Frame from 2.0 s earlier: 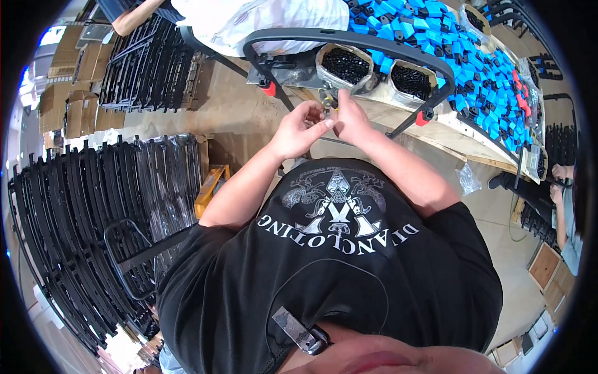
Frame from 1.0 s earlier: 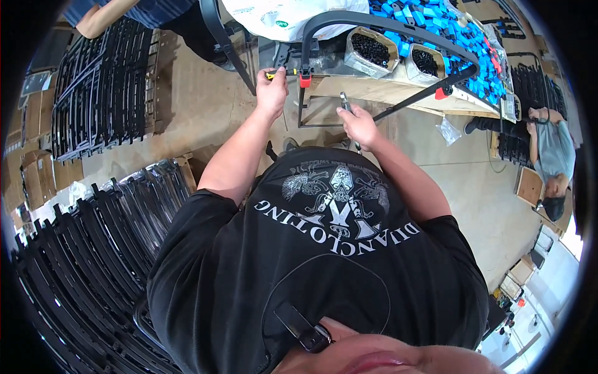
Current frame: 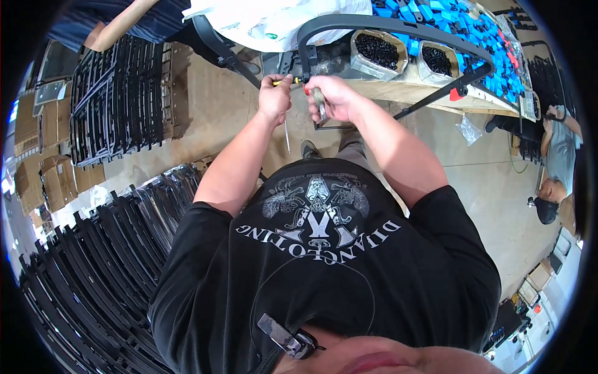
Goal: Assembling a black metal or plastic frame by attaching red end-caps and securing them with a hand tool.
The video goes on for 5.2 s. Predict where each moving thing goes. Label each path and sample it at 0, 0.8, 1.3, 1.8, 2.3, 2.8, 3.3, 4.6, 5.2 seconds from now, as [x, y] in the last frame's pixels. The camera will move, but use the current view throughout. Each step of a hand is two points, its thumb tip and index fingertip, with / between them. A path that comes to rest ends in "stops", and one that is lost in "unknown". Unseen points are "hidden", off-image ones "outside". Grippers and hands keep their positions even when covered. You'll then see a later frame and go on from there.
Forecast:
silver ratchet wrench: [320, 105] [312, 113] [316, 103] [318, 112] [313, 114] [317, 102] [314, 111] [317, 101] [345, 101]
left hand: [290, 75]/[284, 78] [296, 74]/[284, 79] [298, 73]/[287, 78] [298, 75]/[288, 80] [294, 75]/[284, 81] [295, 74]/[285, 79] [292, 75]/[281, 78] [299, 103]/[293, 104] [297, 82]/[291, 88]
right hand: [307, 94]/[308, 102] [312, 88]/[312, 93] [317, 97]/[323, 96] [314, 97]/[315, 98] [307, 107]/[306, 111] [318, 96]/[321, 91] [307, 106]/[310, 107] [308, 119]/[325, 106] [336, 106]/[337, 100]

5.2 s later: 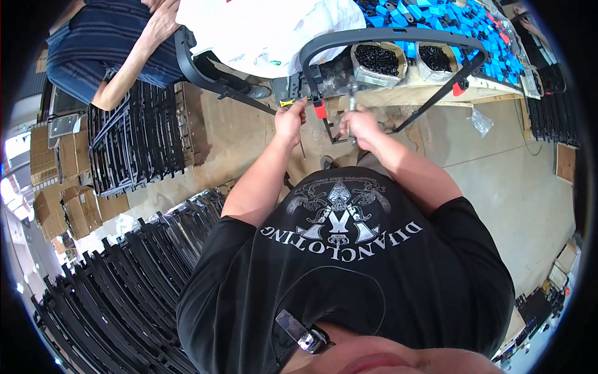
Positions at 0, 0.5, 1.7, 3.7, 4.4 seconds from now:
yellow and black T-handle hex key: [292, 108] [332, 114] [457, 86] stops
silver ratchet wrench: [352, 112] [392, 125] [447, 106] [452, 104] [443, 102]
left hand: [304, 101]/[300, 108] [337, 122]/[335, 121] [464, 95]/[457, 88] [467, 102]/[461, 107] [454, 107]/[449, 108]
right hand: [345, 118]/[344, 113] [388, 132]/[389, 120] [468, 79]/[463, 80] [459, 79]/[459, 86] [461, 80]/[460, 87]

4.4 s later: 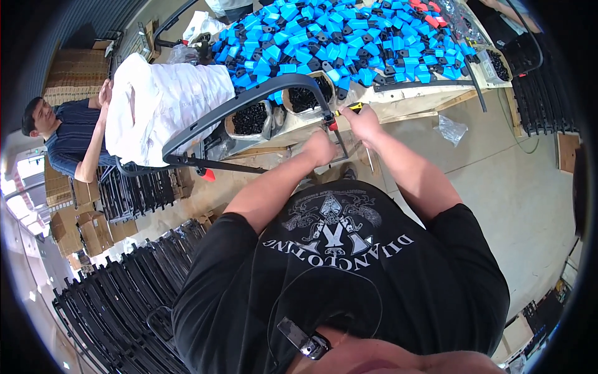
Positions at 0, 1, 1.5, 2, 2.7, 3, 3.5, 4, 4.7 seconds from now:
black tubular frame with red latches: [232, 106] [232, 106] [232, 106] [232, 106] [232, 106] [232, 106] [235, 105] [236, 109] [247, 105]
yellow and black T-handle hex key: [355, 111] [355, 110] [356, 116] [355, 112] [334, 158] [261, 115] [257, 118] stops
silver ratchet wrench: [326, 140] [333, 149] [334, 147] [325, 150] [242, 130] stops
left hand: [335, 144]/[331, 146] [335, 143]/[329, 143] [338, 144]/[330, 144] [330, 144]/[323, 142] [248, 141]/[236, 136] [245, 188]/[241, 181] [217, 163]/[213, 166] [215, 165]/[210, 165] [217, 162]/[207, 160]
right hand: [341, 110]/[352, 116] [340, 111]/[353, 116] [345, 132]/[355, 131] [352, 127]/[365, 108] [313, 154]/[315, 147] [259, 129]/[266, 123] [335, 118]/[351, 113] [342, 127]/[354, 131] [336, 119]/[353, 108]

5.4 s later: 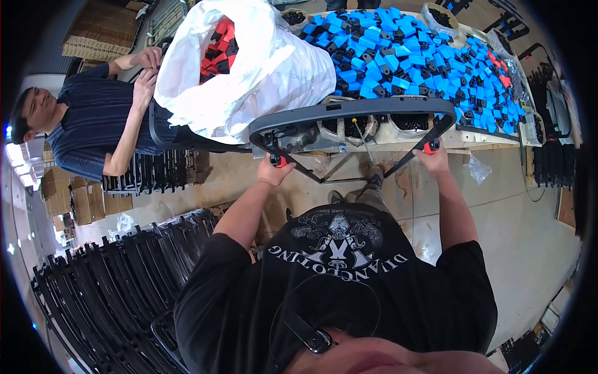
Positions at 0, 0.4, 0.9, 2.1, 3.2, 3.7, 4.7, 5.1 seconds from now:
left hand: [290, 165]/[280, 155] [261, 148]/[256, 141] outside [280, 16]/[282, 21] [354, 3]/[336, 7] [338, 114]/[337, 99] [329, 112]/[326, 101] [328, 113]/[326, 102]
right hand: [418, 151]/[429, 137] [421, 61]/[425, 51] [338, 55]/[338, 48] [346, 69]/[343, 62] [348, 70]/[349, 64] [349, 63]/[355, 58] stops

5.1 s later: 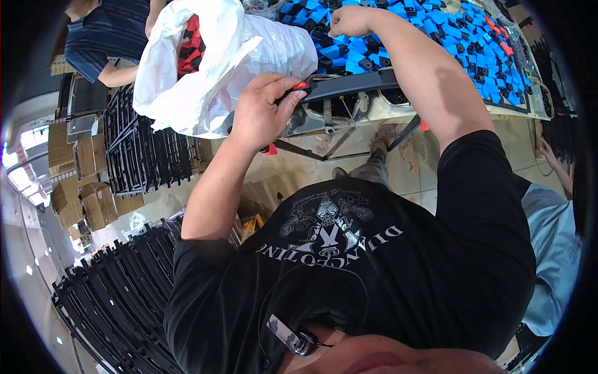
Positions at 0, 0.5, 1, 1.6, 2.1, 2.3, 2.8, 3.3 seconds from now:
black tubular frame with red latches: [329, 88] [329, 88] [329, 88] [329, 88] [326, 88] [327, 88] [335, 174] [356, 205]
small red plastic insert: [300, 86] [302, 85] hidden hidden [303, 90] [308, 113] [320, 175] [334, 209]
left hand: [302, 95]/[299, 84] [305, 44]/[309, 46] [374, 86]/[351, 82] [373, 71]/[349, 67] [304, 79]/[302, 98] [312, 86]/[306, 98] [279, 186]/[271, 163] [274, 199]/[260, 206]
right hand: [332, 37]/[340, 32] [332, 36]/[339, 34] [331, 34]/[337, 31] [329, 31]/[336, 28] [336, 28]/[340, 24] [339, 28]/[344, 26] [350, 49]/[354, 42] [463, 180]/[460, 176]

